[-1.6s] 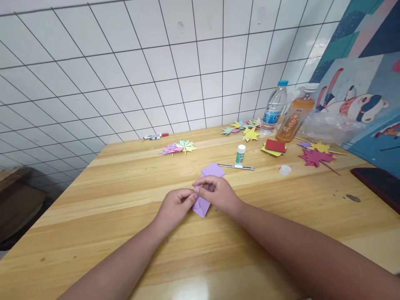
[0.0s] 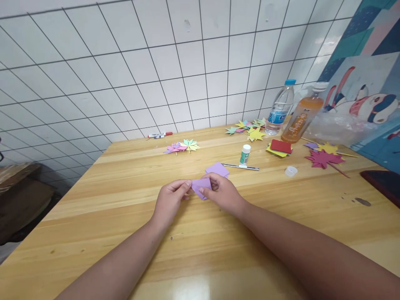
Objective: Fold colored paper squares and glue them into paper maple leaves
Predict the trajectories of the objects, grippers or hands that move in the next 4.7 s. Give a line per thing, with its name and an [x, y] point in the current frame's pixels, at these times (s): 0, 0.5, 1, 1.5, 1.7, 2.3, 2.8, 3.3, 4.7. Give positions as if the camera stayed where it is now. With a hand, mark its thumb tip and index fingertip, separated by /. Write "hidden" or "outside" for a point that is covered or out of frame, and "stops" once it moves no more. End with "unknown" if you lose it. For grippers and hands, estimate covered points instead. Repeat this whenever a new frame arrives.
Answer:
purple folded paper: [201, 187] [206, 190] [203, 192] [204, 194] [204, 195] [205, 195] [205, 196] [205, 184] [204, 188]
left hand: [193, 182]/[194, 187] [200, 189]/[199, 193] [192, 186]/[195, 191] [195, 186]/[196, 193] [198, 189]/[197, 194] [198, 191]/[198, 196] [198, 192]/[198, 197] [197, 185]/[197, 189] [202, 184]/[199, 185]
right hand: [200, 190]/[200, 184] [204, 187]/[199, 184] [208, 187]/[197, 186] [210, 189]/[196, 188] [210, 191]/[197, 191] [203, 187]/[203, 191] [206, 187]/[205, 190] [200, 189]/[202, 177] [204, 184]/[207, 182]

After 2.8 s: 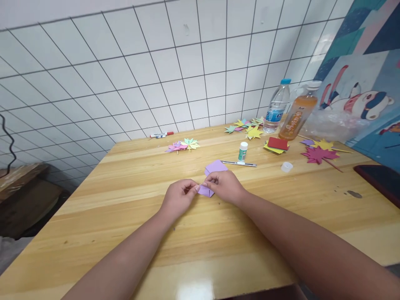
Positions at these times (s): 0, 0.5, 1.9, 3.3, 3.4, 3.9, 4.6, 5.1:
purple folded paper: [205, 191] [205, 179] [203, 184] [202, 187] [203, 189] [202, 188] [204, 190] [208, 187]
left hand: [199, 187]/[198, 192] [197, 181]/[197, 185] [202, 180]/[199, 181] [201, 180]/[199, 188] [202, 181]/[200, 188] [200, 182]/[199, 186] [202, 184]/[202, 190] [203, 185]/[202, 192]
right hand: [206, 183]/[205, 185] [200, 184]/[202, 173] [203, 180]/[207, 178] [208, 181]/[203, 179] [205, 180]/[205, 184] [204, 179]/[205, 184] [205, 182]/[205, 185] [206, 177]/[206, 180]

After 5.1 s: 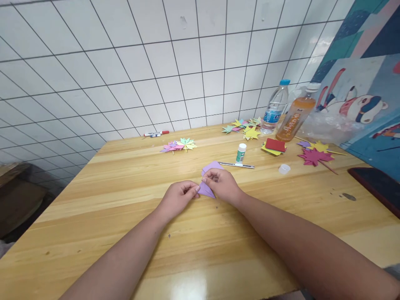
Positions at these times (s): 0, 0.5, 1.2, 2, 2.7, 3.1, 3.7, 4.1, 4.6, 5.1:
purple folded paper: [205, 190] [202, 187] [198, 185] [200, 185] [197, 182] [199, 182] [198, 188] [201, 188] [201, 187] [201, 193]
left hand: [200, 188]/[199, 195] [200, 187]/[199, 193] [199, 185]/[197, 187] [197, 184]/[199, 184] [195, 183]/[199, 188] [196, 184]/[196, 186] [196, 182]/[196, 185] [199, 191]/[198, 186] [197, 189]/[194, 182] [195, 182]/[199, 186]
right hand: [203, 180]/[203, 182] [200, 184]/[202, 186] [200, 187]/[202, 188] [202, 184]/[201, 177] [205, 184]/[199, 175] [206, 187]/[197, 173] [200, 187]/[207, 196] [204, 185]/[201, 183] [205, 182]/[201, 174] [207, 183]/[200, 188]

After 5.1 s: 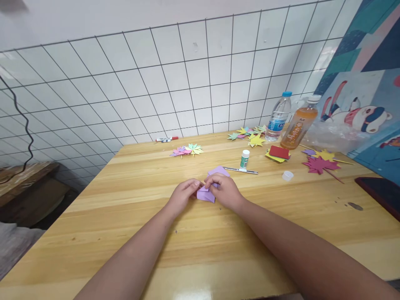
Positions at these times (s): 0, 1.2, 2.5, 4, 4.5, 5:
left hand: [201, 183]/[204, 187] [206, 191]/[205, 190] [207, 188]/[205, 192] stops

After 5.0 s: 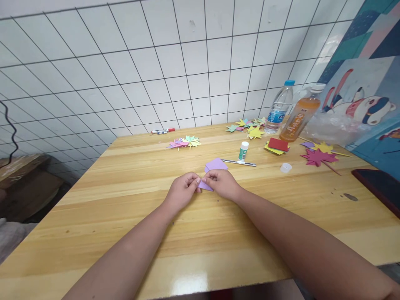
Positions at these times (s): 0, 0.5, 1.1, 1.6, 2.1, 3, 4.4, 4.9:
purple folded paper: [205, 185] [204, 185] [205, 186] [206, 185] [204, 182] [201, 172] [204, 172] [203, 177]
right hand: [203, 179]/[204, 184] [202, 181]/[204, 183] [204, 179]/[205, 185] [206, 180]/[206, 183] [204, 177]/[206, 179] [203, 177]/[203, 178] [205, 179]/[208, 166] [201, 181]/[209, 180]

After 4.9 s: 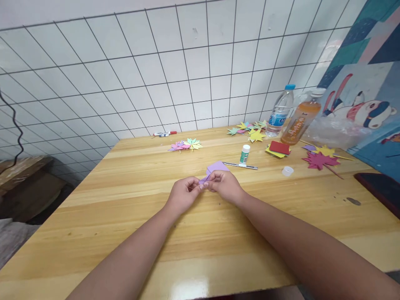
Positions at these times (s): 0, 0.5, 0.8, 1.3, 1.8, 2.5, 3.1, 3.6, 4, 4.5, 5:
left hand: [205, 185]/[202, 189] [203, 184]/[203, 186] [202, 185]/[204, 186] [201, 185]/[204, 186] [200, 183]/[200, 185] [203, 183]/[204, 181] [202, 181]/[204, 182] [202, 183]/[204, 181] [207, 188]/[206, 179] [206, 186]/[205, 181] [206, 187]/[207, 182]
right hand: [203, 183]/[210, 183] [203, 183]/[206, 184] [205, 184]/[206, 186] [212, 184]/[207, 185] [210, 188]/[208, 187] [212, 182]/[202, 179] [207, 183]/[203, 183] [208, 182]/[204, 183] [209, 181]/[204, 181] [204, 182]/[205, 174] [206, 181]/[204, 180]

